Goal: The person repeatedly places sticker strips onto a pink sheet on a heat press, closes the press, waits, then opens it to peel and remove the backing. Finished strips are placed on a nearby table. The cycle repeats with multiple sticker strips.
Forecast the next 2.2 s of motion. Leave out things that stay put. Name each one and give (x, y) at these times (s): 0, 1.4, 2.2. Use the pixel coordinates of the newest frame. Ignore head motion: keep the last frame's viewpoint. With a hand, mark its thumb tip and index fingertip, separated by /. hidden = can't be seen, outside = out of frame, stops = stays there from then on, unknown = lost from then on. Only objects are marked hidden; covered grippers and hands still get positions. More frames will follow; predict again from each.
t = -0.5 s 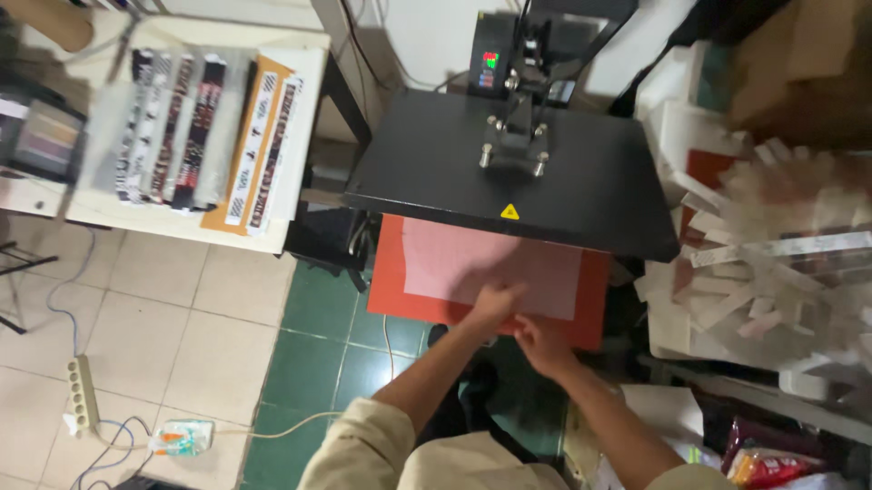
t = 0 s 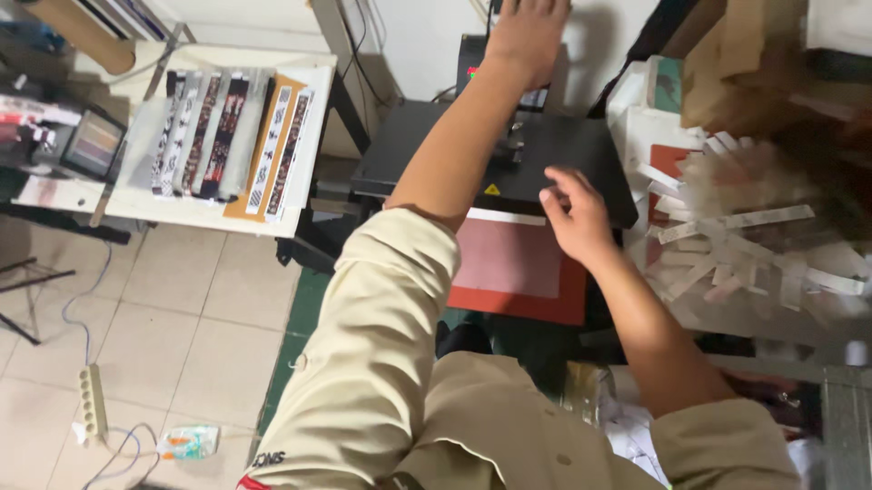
black heat press lid with handle: (500, 162) (485, 208) (486, 215)
left hand: (553, 48)/outside (495, 278)/(492, 267) (491, 275)/(491, 267)
right hand: (543, 196)/(547, 174) (494, 283)/(495, 251) (484, 292)/(494, 257)

